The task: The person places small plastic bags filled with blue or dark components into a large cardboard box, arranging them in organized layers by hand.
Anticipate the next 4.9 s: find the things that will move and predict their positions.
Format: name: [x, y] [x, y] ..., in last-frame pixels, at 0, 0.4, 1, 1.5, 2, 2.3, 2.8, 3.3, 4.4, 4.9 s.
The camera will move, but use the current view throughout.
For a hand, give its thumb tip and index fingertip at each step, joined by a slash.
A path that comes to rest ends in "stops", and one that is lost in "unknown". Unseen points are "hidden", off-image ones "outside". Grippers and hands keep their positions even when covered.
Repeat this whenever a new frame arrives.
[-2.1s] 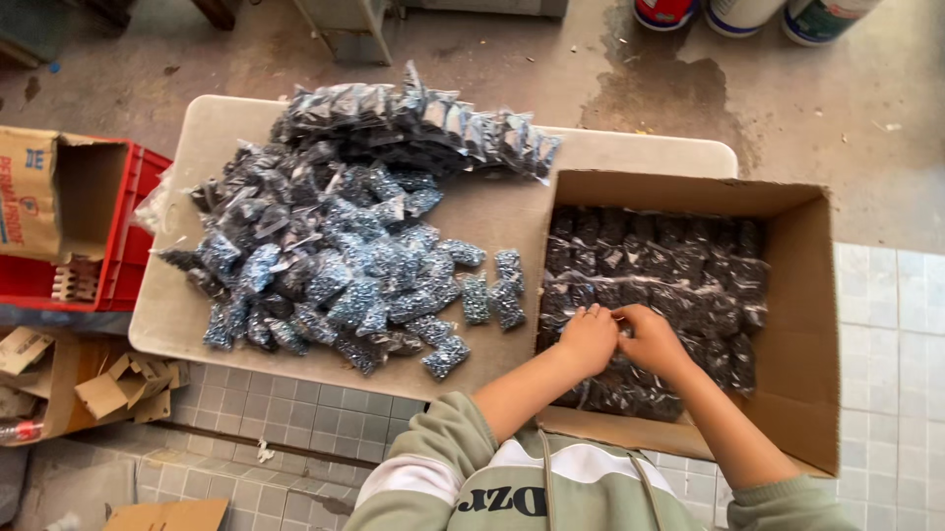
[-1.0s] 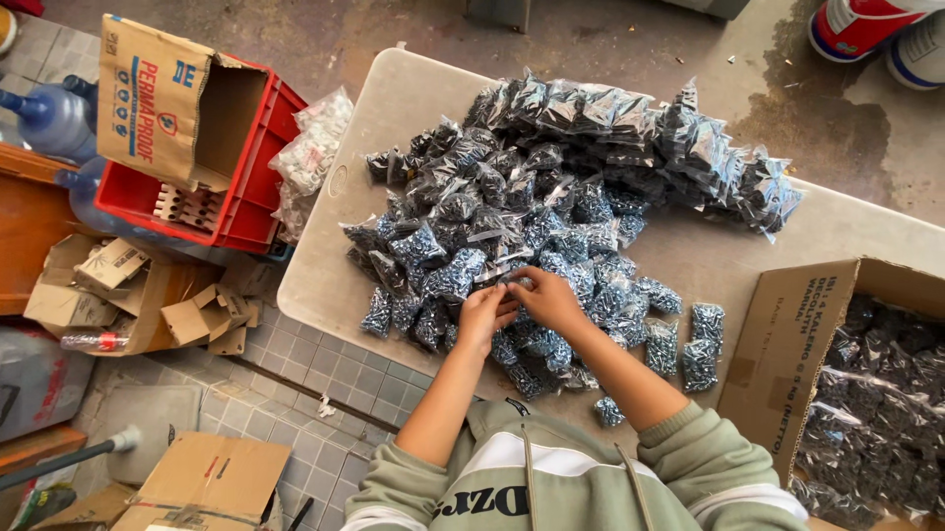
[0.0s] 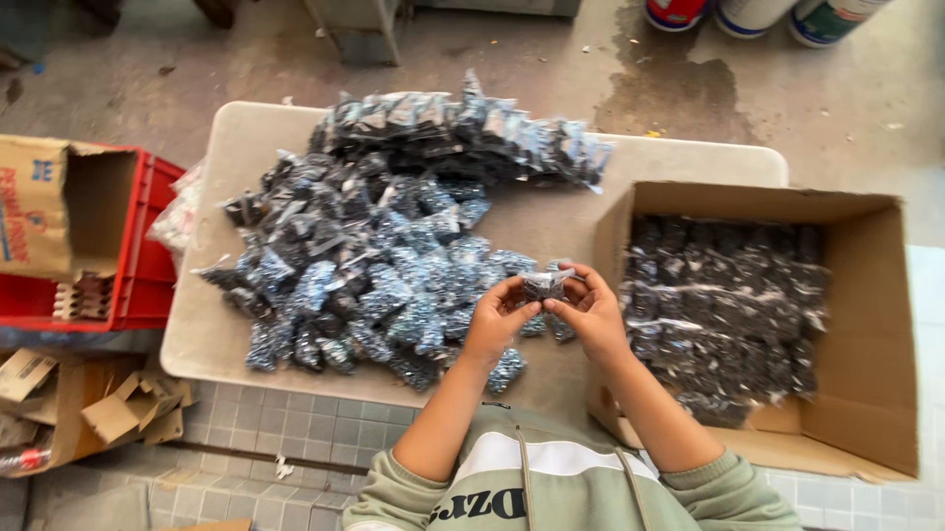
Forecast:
small plastic bag of dark components: [543, 286] [699, 293] [689, 330] [697, 335] hidden hidden hidden hidden hidden hidden
small plastic bag of dark components: hidden hidden hidden hidden hidden hidden [343, 248] [366, 237] [711, 276] [697, 321]
left hand: [542, 305]/[532, 281] [701, 316]/[676, 289] [682, 338]/[682, 326] [691, 338]/[688, 340] [606, 294]/[605, 271] [422, 277]/[415, 262] [336, 250]/[327, 244] [363, 245]/[345, 238] [708, 295]/[690, 277] [707, 334]/[690, 317]
right hand: [542, 305]/[561, 266] [701, 306]/[713, 298] [683, 337]/[692, 329] [697, 345]/[700, 338] [610, 275]/[608, 264] [431, 277]/[428, 265] [346, 232]/[359, 236] [380, 249]/[383, 232] [716, 293]/[724, 277] [691, 336]/[701, 322]

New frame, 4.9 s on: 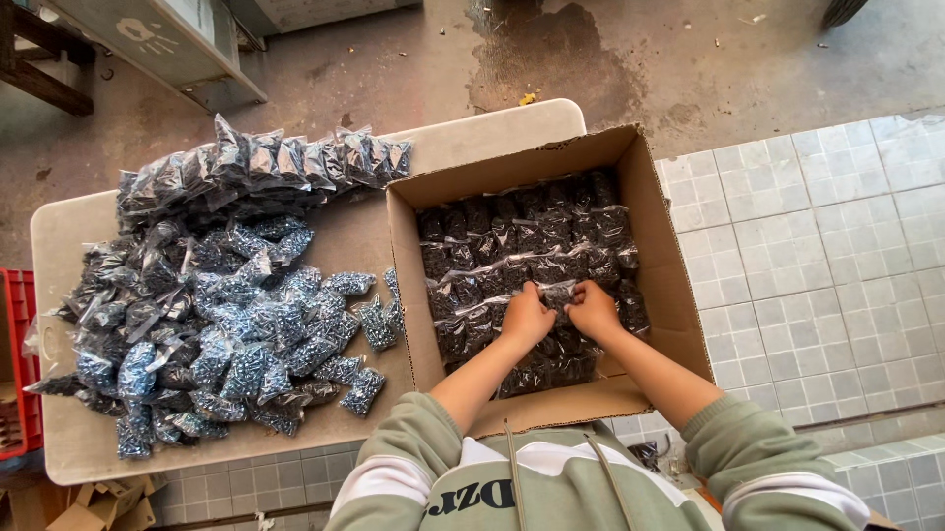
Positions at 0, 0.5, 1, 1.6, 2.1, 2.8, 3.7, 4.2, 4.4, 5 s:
small plastic bag of dark components: hidden hidden hidden hidden [160, 328] [182, 327] [478, 277] [574, 306] [575, 313] [581, 311]
left hand: [553, 313]/[539, 298] [561, 314]/[560, 313] [529, 315]/[532, 301] [233, 325]/[235, 316] [158, 347]/[135, 332] [171, 347]/[174, 320] [477, 304]/[465, 277] [569, 322]/[559, 306] [569, 322]/[563, 303] [570, 319]/[571, 316]
right hand: [563, 310]/[573, 292] [571, 311]/[579, 296] [558, 300]/[555, 292] [250, 320]/[251, 310] [155, 319]/[174, 302] [189, 333]/[181, 305] [481, 311]/[493, 281] [581, 319]/[593, 304] [583, 323]/[591, 307] [590, 321]/[591, 303]

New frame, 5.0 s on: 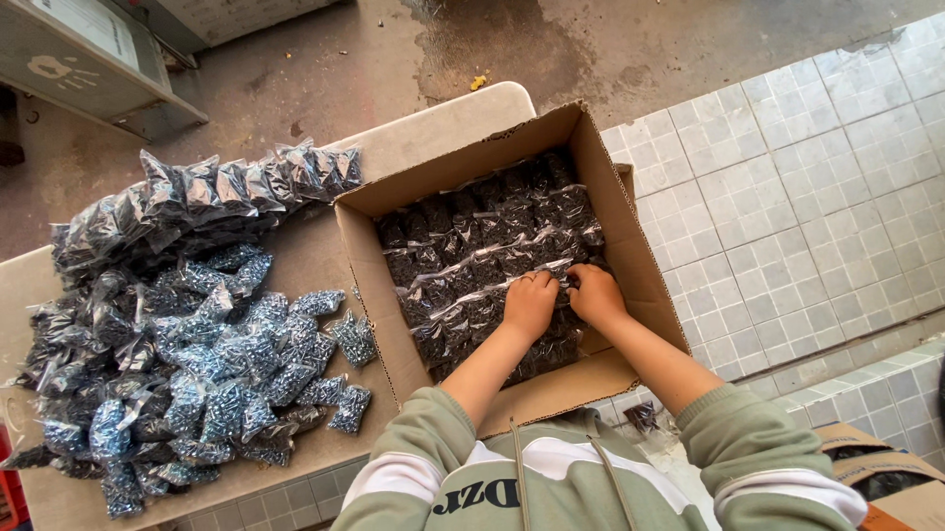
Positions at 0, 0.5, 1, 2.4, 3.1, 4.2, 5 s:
small plastic bag of dark components: hidden hidden hidden [130, 338] [236, 335] [569, 263] [582, 274]
left hand: [551, 291]/[552, 288] [531, 317]/[528, 300] [302, 344]/[299, 331] [141, 360]/[119, 344] [243, 348]/[227, 327] [576, 274]/[550, 263] [570, 276]/[570, 278]
right hand: [572, 290]/[570, 272] [579, 280]/[583, 256] [307, 335]/[306, 320] [131, 354]/[134, 326] [246, 353]/[250, 319] [582, 272]/[588, 263] [594, 320]/[586, 290]

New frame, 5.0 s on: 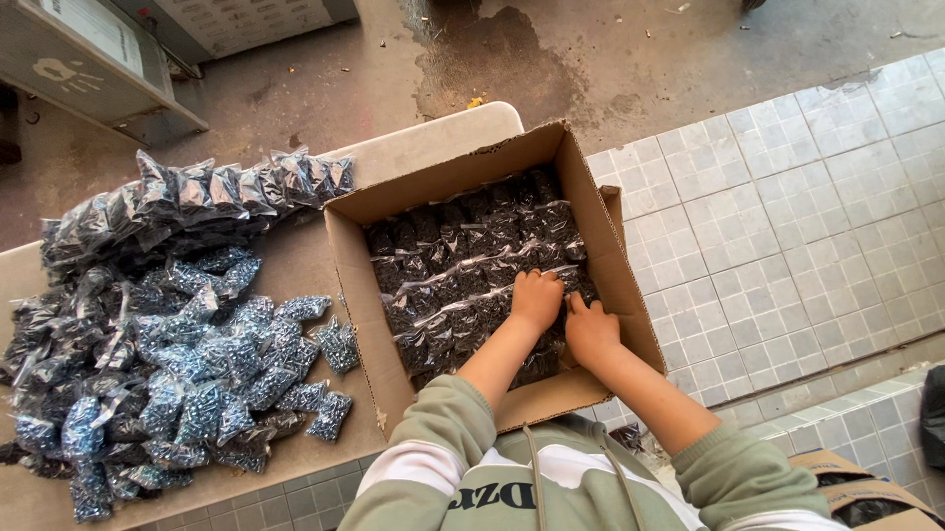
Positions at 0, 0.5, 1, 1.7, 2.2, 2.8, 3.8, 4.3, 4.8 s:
small plastic bag of dark components: hidden hidden hidden [174, 287] [160, 282] [429, 253] [569, 278] [571, 279] hidden
left hand: [557, 288]/[558, 290] [447, 291]/[454, 277] [189, 334]/[182, 326] [170, 299]/[158, 289] [136, 294]/[147, 287] [437, 262]/[429, 249] [568, 276]/[572, 273] [567, 282]/[573, 272] [409, 283]/[407, 264]
right hand: [580, 331]/[573, 302] [466, 299]/[460, 280] [213, 331]/[205, 316] [189, 293]/[173, 269] [168, 291]/[186, 287] [429, 270]/[435, 237] [572, 314]/[577, 278] [577, 312]/[579, 276] [416, 292]/[407, 268]

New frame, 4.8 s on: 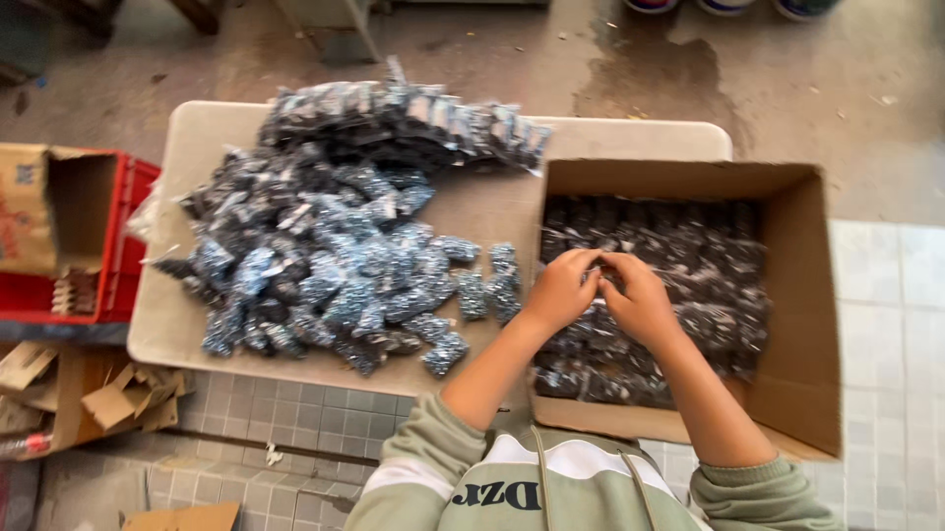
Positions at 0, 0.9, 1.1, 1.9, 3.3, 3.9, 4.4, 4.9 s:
small plastic bag of dark components: hidden [269, 270] [275, 261] [315, 254] [561, 344] [532, 354] [546, 365] hidden
left hand: [595, 272]/[601, 253] [235, 263]/[233, 257] [251, 260]/[250, 250] [307, 264]/[305, 241] [547, 360]/[547, 329] [528, 387]/[538, 382] [551, 394]/[545, 369] [512, 337]/[507, 320]
right hand: [603, 283]/[602, 257] [289, 271]/[290, 257] [290, 253]/[294, 237] [327, 241]/[326, 238] [555, 353]/[558, 341] [539, 354]/[532, 342] [572, 378]/[553, 363] [517, 324]/[511, 316]

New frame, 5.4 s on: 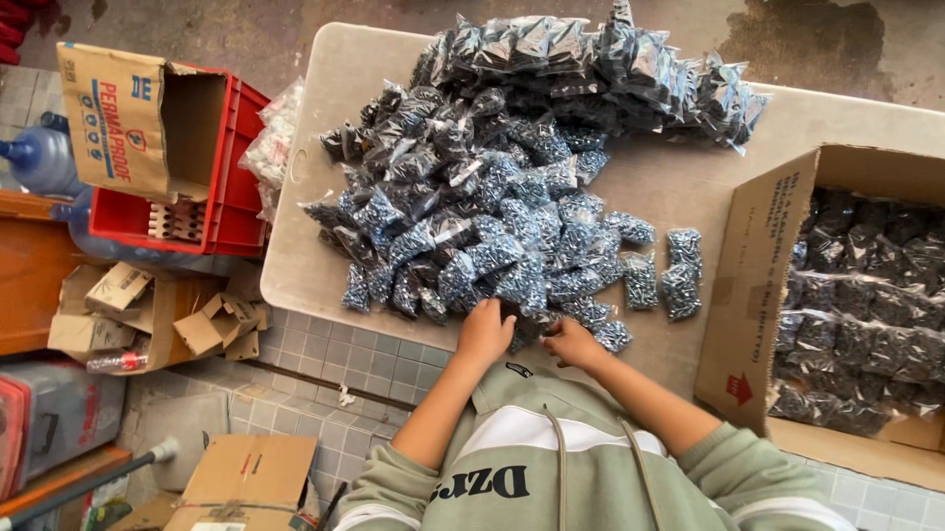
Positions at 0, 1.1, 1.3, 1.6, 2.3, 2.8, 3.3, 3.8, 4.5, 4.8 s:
small plastic bag of dark components: [534, 324] [607, 326] [713, 332] [847, 376] [772, 372] [787, 371] hidden hidden hidden hidden
small plastic bag of dark components: hidden hidden hidden [568, 326] [568, 326] [568, 326] [568, 326] [556, 329] [608, 342] [690, 338]
left hand: [512, 321]/[499, 310] [586, 333]/[576, 322] [685, 333]/[671, 300] [839, 381]/[835, 355] [743, 392]/[746, 374] [755, 384]/[752, 363] [707, 346]/[714, 331] [541, 336]/[548, 326] [594, 353]/[582, 316] [667, 353]/[660, 305]
right hand: [540, 344]/[550, 334] [636, 347]/[647, 322] [760, 358]/[769, 327] [882, 398]/[888, 365] [821, 398]/[791, 362] [858, 412]/[819, 379] [746, 357]/[731, 329] [562, 348]/[562, 318] [623, 367]/[627, 337] [704, 361]/[720, 324]

